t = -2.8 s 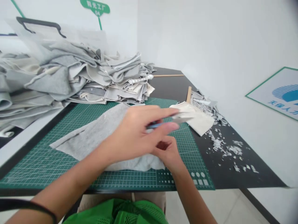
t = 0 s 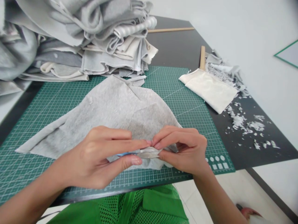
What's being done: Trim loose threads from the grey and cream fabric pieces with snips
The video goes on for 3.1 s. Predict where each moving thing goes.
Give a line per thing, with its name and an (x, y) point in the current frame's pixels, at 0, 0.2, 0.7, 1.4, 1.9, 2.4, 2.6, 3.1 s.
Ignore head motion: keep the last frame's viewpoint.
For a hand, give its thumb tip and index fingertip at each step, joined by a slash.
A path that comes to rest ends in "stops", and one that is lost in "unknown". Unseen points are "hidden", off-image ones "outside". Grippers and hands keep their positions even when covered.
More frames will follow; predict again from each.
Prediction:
blue-handled thread snips: (134, 153) (135, 155) (135, 155) (136, 155) (134, 155) (135, 154) (138, 154) (126, 144)
left hand: (136, 159)/(152, 145) (138, 160)/(152, 145) (141, 161)/(151, 144) (141, 164)/(152, 145) (143, 162)/(154, 145) (142, 160)/(151, 146) (142, 158)/(153, 147) (128, 145)/(145, 145)
right hand: (153, 150)/(154, 153) (154, 152)/(156, 152) (155, 156)/(158, 154) (156, 156)/(160, 153) (155, 155)/(158, 156) (154, 155)/(158, 155) (154, 155)/(158, 154) (154, 153)/(157, 155)

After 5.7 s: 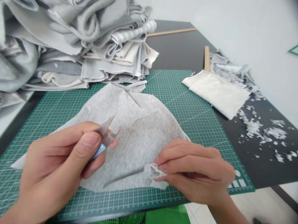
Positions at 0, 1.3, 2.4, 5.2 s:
blue-handled thread snips: hidden (127, 175) (120, 187) (239, 137)
light grey fabric piece: (122, 131) (107, 142) (112, 134) (186, 120)
right hand: (157, 175)/(158, 178) (169, 209)/(163, 216) (169, 199)/(163, 210) (250, 150)/(236, 150)

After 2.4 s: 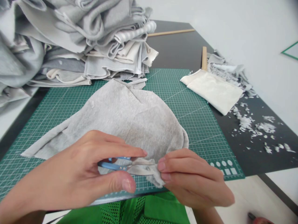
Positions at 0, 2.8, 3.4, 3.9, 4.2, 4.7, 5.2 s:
blue-handled thread snips: (125, 165) (229, 127) (275, 122) outside outside (197, 161) (162, 167)
light grey fabric piece: (117, 121) (182, 109) (183, 117) (181, 126) (196, 142) (188, 119) (169, 121)
left hand: (135, 188)/(148, 157) (244, 128)/(225, 136) unknown
right hand: (166, 173)/(161, 181) (239, 138)/(227, 140) (235, 141)/(229, 143) (226, 141)/(224, 140) (224, 145)/(227, 142) (216, 169)/(257, 182) (198, 179)/(211, 179)

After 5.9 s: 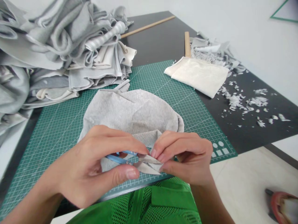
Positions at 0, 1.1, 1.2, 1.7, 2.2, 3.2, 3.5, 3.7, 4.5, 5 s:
blue-handled thread snips: (130, 158) (128, 162) (129, 162) (132, 162) (191, 102) (127, 152) (111, 159) (106, 152) (115, 146) (115, 136)
light grey fabric piece: (130, 118) (129, 120) (130, 120) (131, 120) (150, 153) (123, 120) (109, 120) (111, 120) (106, 119) (93, 123)
left hand: (137, 171)/(155, 160) (139, 169)/(148, 163) stops
right hand: (156, 169)/(159, 164) (154, 170)/(154, 169) (154, 171)/(155, 170) (157, 171)/(158, 171) (159, 165)/(168, 164) (156, 166)/(151, 176) (144, 163)/(135, 175) (147, 165)/(137, 175) (144, 151)/(140, 153) (138, 141)/(140, 139)

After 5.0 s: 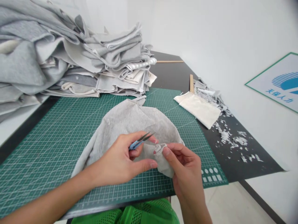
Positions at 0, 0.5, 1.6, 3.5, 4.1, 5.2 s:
blue-handled thread snips: (140, 141) (138, 141) (140, 144) (129, 139) (133, 136) hidden
light grey fabric piece: (127, 126) (121, 128) (119, 130) (128, 122) (131, 121) (132, 125)
left hand: (158, 162)/(156, 143) (154, 148)/(152, 151) (154, 154)/(150, 165) (149, 142)/(152, 140) (150, 142)/(142, 151) unknown
right hand: (162, 150)/(164, 148) (158, 156)/(160, 148) (162, 153)/(164, 139) (159, 144)/(153, 146) (161, 141)/(152, 140) (162, 139)/(160, 138)

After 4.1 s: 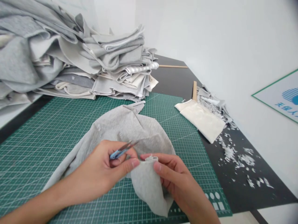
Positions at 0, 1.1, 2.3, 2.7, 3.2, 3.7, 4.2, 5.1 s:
blue-handled thread snips: (122, 151) hidden (133, 168) (130, 152) (150, 163) (151, 172) (148, 155) (142, 162)
light grey fabric piece: (122, 133) (123, 137) (128, 138) (124, 132) (121, 145) (123, 144) (126, 141) (128, 140)
right hand: (153, 162)/(144, 157) (156, 157)/(154, 155) (161, 155)/(158, 152) (172, 152)/(168, 149) (187, 160)/(183, 155) (212, 166)/(206, 157) (197, 179)/(181, 160) (166, 182)/(165, 180)

